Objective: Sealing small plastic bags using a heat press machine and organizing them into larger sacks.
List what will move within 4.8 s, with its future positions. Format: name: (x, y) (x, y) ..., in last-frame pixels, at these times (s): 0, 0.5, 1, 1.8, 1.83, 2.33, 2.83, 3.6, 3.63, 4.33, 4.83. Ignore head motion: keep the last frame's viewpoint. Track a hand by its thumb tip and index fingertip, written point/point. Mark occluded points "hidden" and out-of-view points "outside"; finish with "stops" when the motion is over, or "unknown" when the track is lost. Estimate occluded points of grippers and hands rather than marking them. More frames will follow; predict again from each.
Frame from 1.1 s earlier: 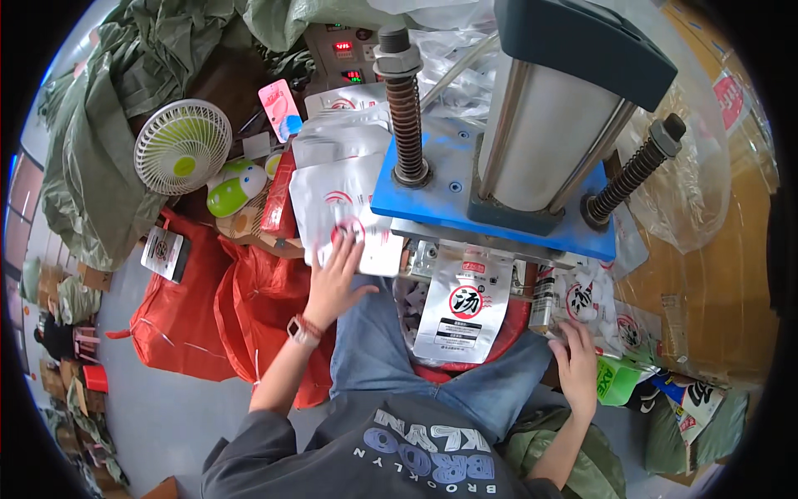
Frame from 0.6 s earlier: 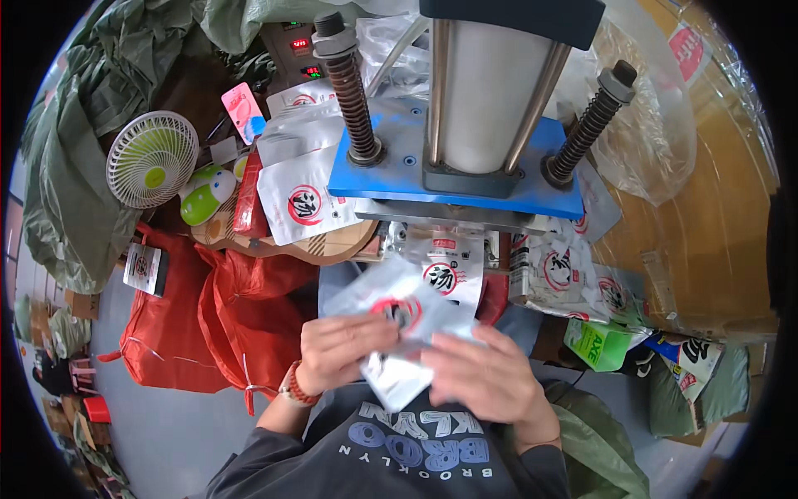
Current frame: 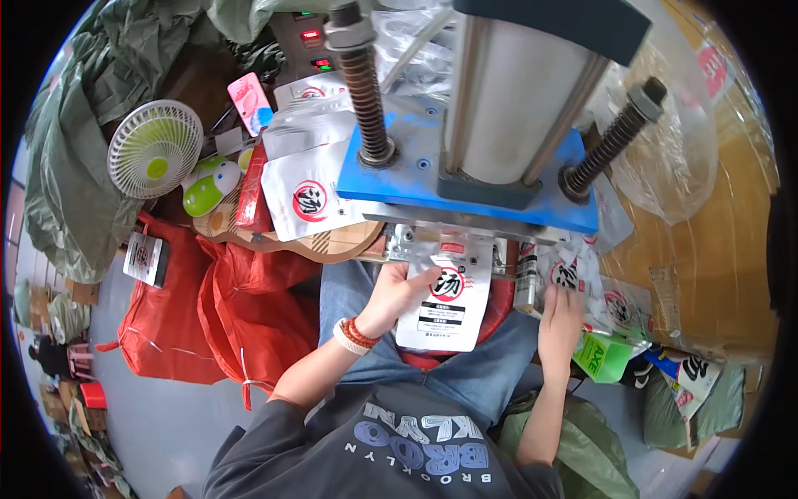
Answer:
white pouch with red logo: (446, 283) (481, 341) stops
white pouch with red logo: (311, 200) (335, 261) (426, 353) (445, 287) (445, 287) (445, 287) hidden hidden hidden hidden hidden
white pouch with red logo: hidden (309, 201) (309, 201) (326, 243) (325, 252) (418, 347) (446, 284) (444, 282) (444, 282) hidden hidden
white pouch with red logo: hidden hidden hidden (309, 199) (309, 199) (309, 199) (309, 199) (347, 262) (346, 264) (391, 301) (431, 350)
small white plastic spout: hidden (531, 333) (465, 319) hidden hidden hidden hidden hidden hidden hidden hidden
small white plastic spout: hidden hidden hidden (556, 308) (553, 316) (459, 383) hidden hidden hidden hidden hidden
small white plastic spout: hidden hidden hidden hidden hidden hidden hidden hidden hidden (544, 353) (461, 328)
left hand: (435, 272)/(438, 273) (331, 285)/(342, 269) (424, 342)/(425, 329) (342, 267)/(343, 243) (336, 271)/(341, 251) (417, 362)/(423, 344) (442, 264)/(447, 261) (327, 290)/(341, 267) (327, 293)/(338, 271) (377, 325)/(390, 313) (425, 338)/(425, 335)
right hand: (548, 299)/(551, 288) (516, 335)/(531, 318) (462, 363)/(480, 320) (538, 323)/(553, 302) (537, 329)/(553, 308) (451, 382)/(457, 359) (548, 281)/(550, 270) (545, 275)/(544, 256) (546, 276)/(547, 261) (541, 347)/(544, 331) (455, 354)/(472, 312)

